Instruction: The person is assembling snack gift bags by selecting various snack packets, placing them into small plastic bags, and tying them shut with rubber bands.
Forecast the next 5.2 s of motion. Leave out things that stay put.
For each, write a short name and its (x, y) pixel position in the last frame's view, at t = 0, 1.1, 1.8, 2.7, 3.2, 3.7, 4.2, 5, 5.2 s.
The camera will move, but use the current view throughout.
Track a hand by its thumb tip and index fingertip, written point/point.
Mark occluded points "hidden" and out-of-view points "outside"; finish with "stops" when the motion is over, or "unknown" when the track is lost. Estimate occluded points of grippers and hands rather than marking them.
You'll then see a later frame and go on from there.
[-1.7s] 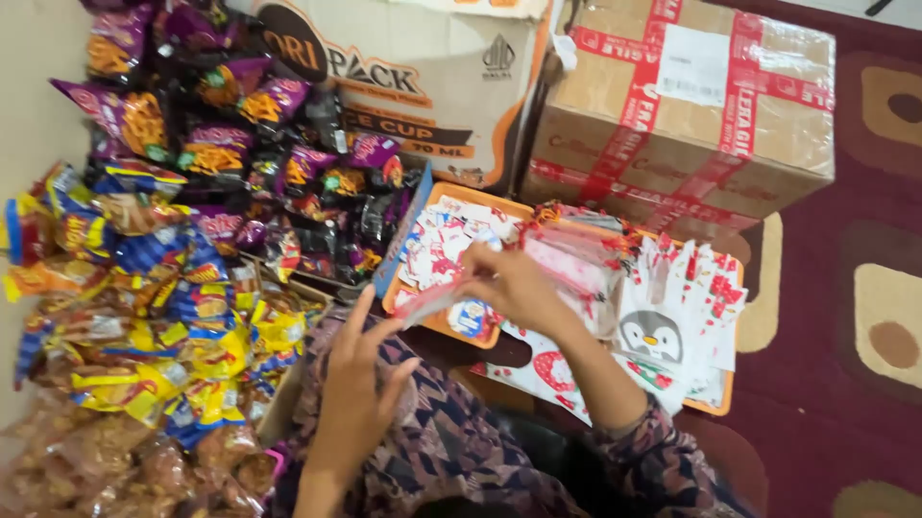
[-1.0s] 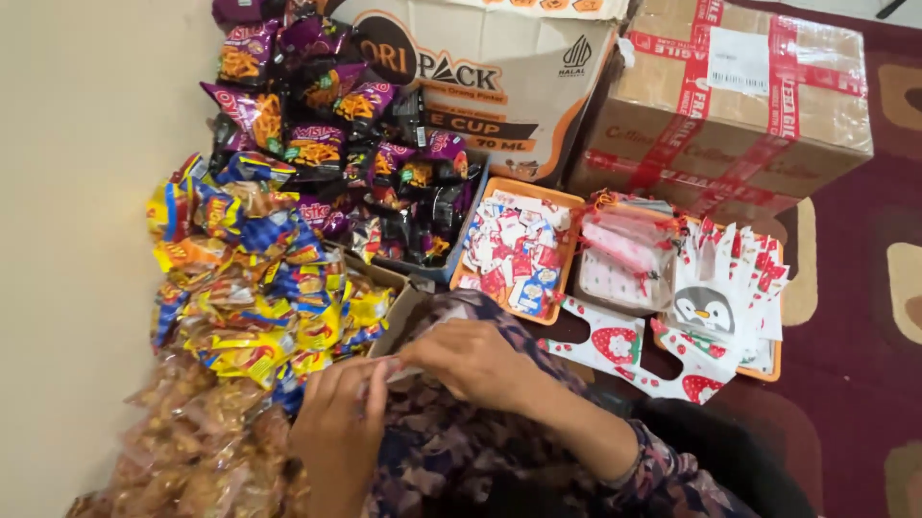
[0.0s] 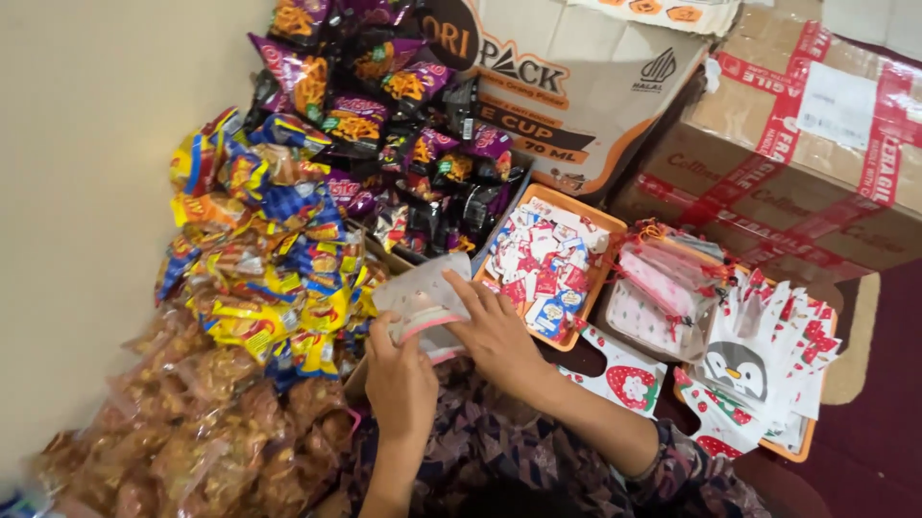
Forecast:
translucent pouch with red drawstring: (426, 302) (451, 234) (442, 302) (470, 327) (451, 321) (412, 336) (306, 385) (358, 344) (378, 356)
purple and black snack packet: (483, 210) (488, 185) (496, 305) (502, 351) (452, 316) (407, 336) (303, 376) (343, 343) (352, 357)
yellow snack packet: hidden hidden hidden hidden hidden (351, 306) (356, 286) (365, 255) (402, 298)
left hand: (415, 356)/(420, 340) (429, 261)/(430, 231) (461, 341)/(451, 298) (476, 377)/(500, 327) (482, 378)/(497, 344) (423, 386)/(423, 344) (293, 430)/(274, 388) (343, 386)/(324, 332) (365, 384)/(348, 319)
right hand: (465, 336)/(449, 318) (478, 199)/(494, 177) (517, 312)/(521, 299) (516, 354)/(504, 329) (488, 368)/(489, 363) (444, 356)/(439, 354) (317, 321)/(314, 275) (370, 249)/(379, 232) (416, 324)/(415, 273)

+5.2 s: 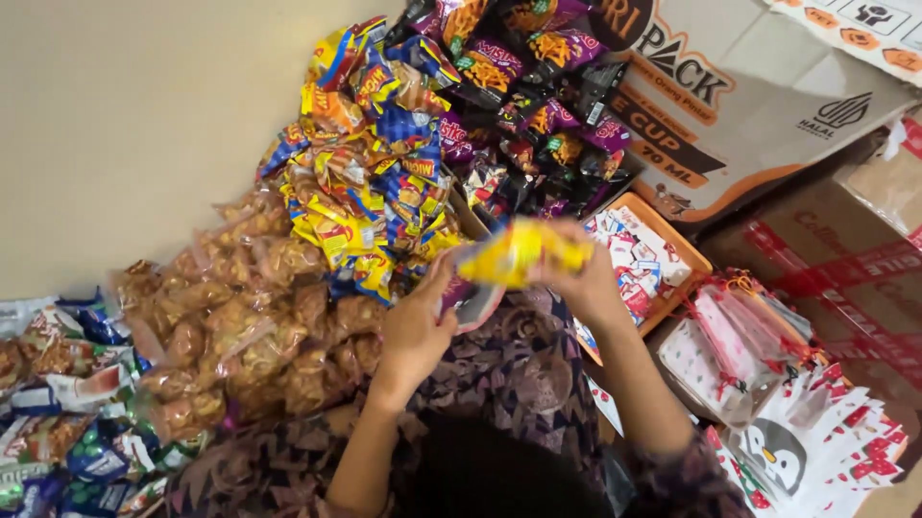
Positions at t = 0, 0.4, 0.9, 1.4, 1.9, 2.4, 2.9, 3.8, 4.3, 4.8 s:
translucent pouch with red drawstring: (470, 298) (441, 290) (415, 304) (268, 374) outside (18, 509) (25, 511) outside outside outside
purple and black snack packet: (458, 292) (412, 308) (346, 330) (272, 356) outside (8, 494) hidden hidden hidden hidden
yellow snack packet: (521, 253) (447, 297) (403, 303) (242, 384) outside outside outside outside outside hidden
white and green peanut snack packet: hidden hidden hidden hidden (21, 364) outside outside outside outside outside
left hand: (449, 319)/(454, 251) (473, 336)/(493, 272) (441, 349)/(453, 283) (265, 430)/(218, 373) outside outside outside outside outside outside
right hand: (521, 283)/(538, 233) (486, 309)/(464, 296) (453, 321)/(444, 313) (325, 320)/(306, 319) (158, 385)/(138, 387) (40, 346)/(32, 345) (29, 504)/(12, 503) outside outside outside

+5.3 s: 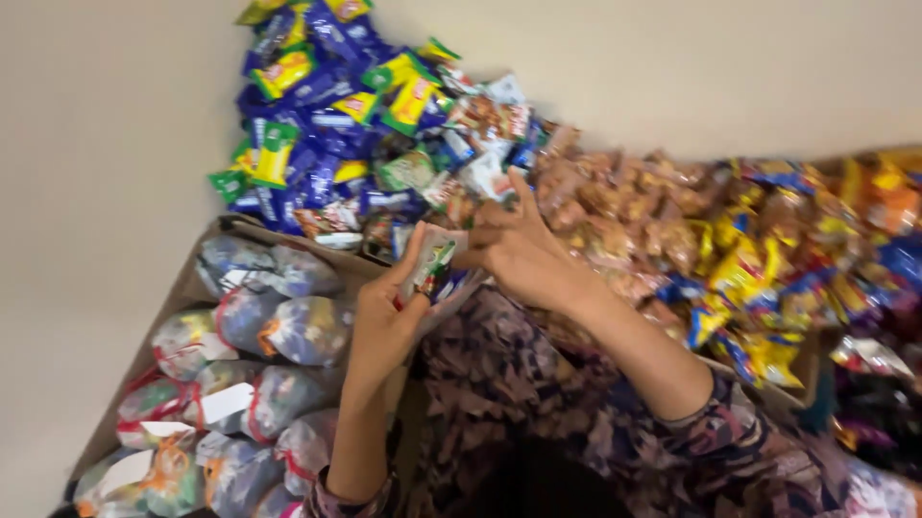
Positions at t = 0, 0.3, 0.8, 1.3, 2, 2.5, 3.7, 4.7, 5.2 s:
translucent pouch with red drawstring: (438, 269) (524, 330) (594, 411) (630, 468) (638, 476) (663, 484) outside outside outside
white and green peanut snack packet: (438, 263) (520, 319) (591, 392) (642, 455) hidden hidden hidden hidden hidden
blue cookie packet: (458, 288) (528, 340) (600, 414) (647, 468) hidden hidden hidden hidden hidden
left hand: (421, 307)/(424, 231) (487, 363)/(524, 291) (569, 409)/(608, 367) (599, 437)/(613, 434) (551, 406)/(548, 410) (557, 423)/(557, 421) outside outside outside
right hand: (470, 254)/(466, 262) (536, 328)/(555, 316) (603, 406)/(615, 381) (670, 479)/(676, 463) outside/(710, 517) outside outside outside outside

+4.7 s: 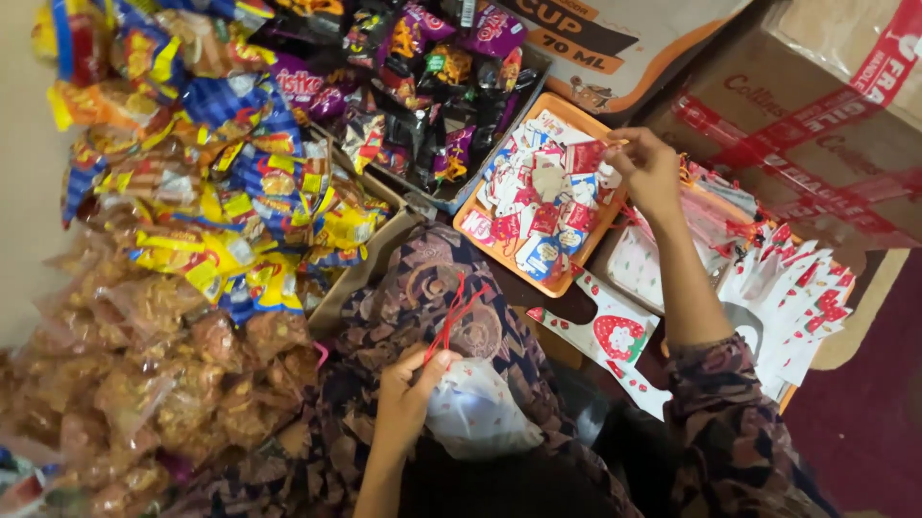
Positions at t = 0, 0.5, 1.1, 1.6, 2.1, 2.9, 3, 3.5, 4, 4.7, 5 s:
translucent pouch with red drawstring: (475, 409) (368, 484) outside outside outside outside outside outside outside outside outside
red and white gift tag: (585, 157) (394, 299) outside outside outside hidden hidden hidden hidden outside outside
left hand: (444, 359)/(459, 364) (335, 453)/(345, 464) outside (276, 513)/(272, 506) outside/(259, 505) outside/(302, 496) outside/(321, 494) outside outside outside outside
right hand: (610, 156)/(611, 138) (456, 295)/(427, 288) (305, 465)/(274, 443) (296, 487)/(281, 455) (279, 484)/(257, 481) (295, 515)/outside outside outside outside outside (358, 495)/(369, 509)

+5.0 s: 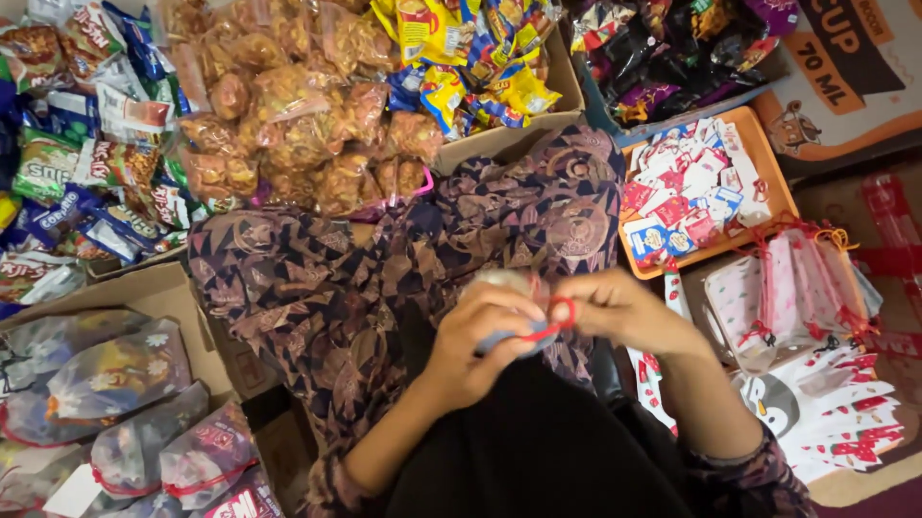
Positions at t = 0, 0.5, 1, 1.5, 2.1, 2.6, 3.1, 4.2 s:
translucent pouch with red drawstring: (511, 312) (521, 320) (517, 309) (500, 314) (102, 383) (124, 396) (172, 382) hidden
red and white gift tag: (542, 300) (539, 297) (505, 258) (487, 269) hidden hidden hidden hidden
left hand: (531, 341)/(531, 334) (436, 330)/(442, 336) (511, 313)/(502, 283) (490, 321)/(477, 300) (90, 442)/(37, 443) (98, 410)/(75, 429) (158, 390)/(101, 425) (310, 196)/(282, 223)
right hand: (559, 310)/(551, 328) (647, 278)/(651, 269) (652, 203)/(652, 198) (566, 100)/(599, 98) (600, 88)/(623, 91) (600, 94)/(628, 87) (600, 86)/(624, 82) (626, 149)/(625, 133)

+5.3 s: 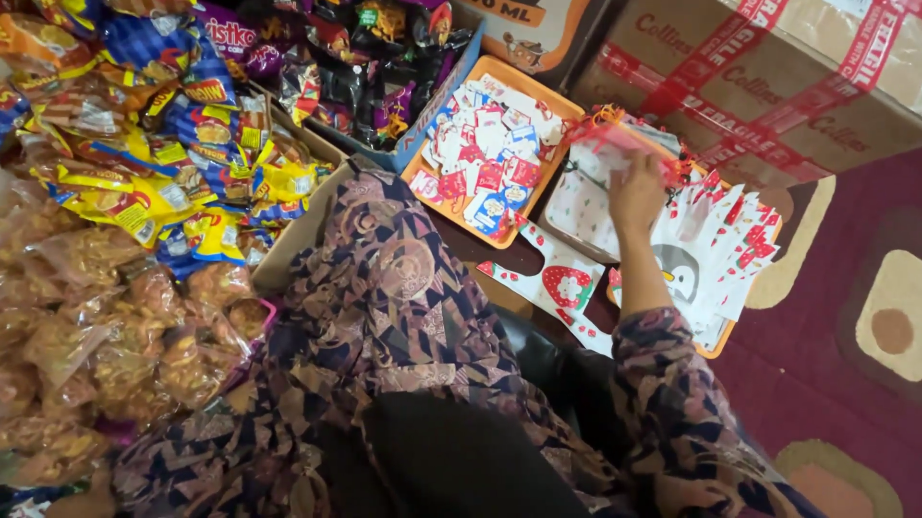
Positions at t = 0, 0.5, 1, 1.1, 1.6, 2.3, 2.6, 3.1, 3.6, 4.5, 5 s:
translucent pouch with green tree print: (588, 197) (594, 200) (538, 149) (448, 130) (334, 264) (330, 264) (323, 259) (313, 238) (273, 196) (278, 187) (304, 205)
white, red and yellow snack packet: (300, 92) (300, 92) (300, 92) (300, 92) (300, 92) (300, 92) (300, 92) (300, 92) (300, 92) (346, 116) (408, 212)
right hand: (617, 173)/(626, 159) (608, 180)/(619, 160) (574, 123)/(582, 115) (507, 153)/(508, 144) (360, 336)/(355, 322) (391, 309)/(387, 301) (381, 307)/(380, 298) (335, 300)/(330, 297) (304, 228)/(299, 230) (307, 101)/(314, 88) (356, 201)/(390, 198)

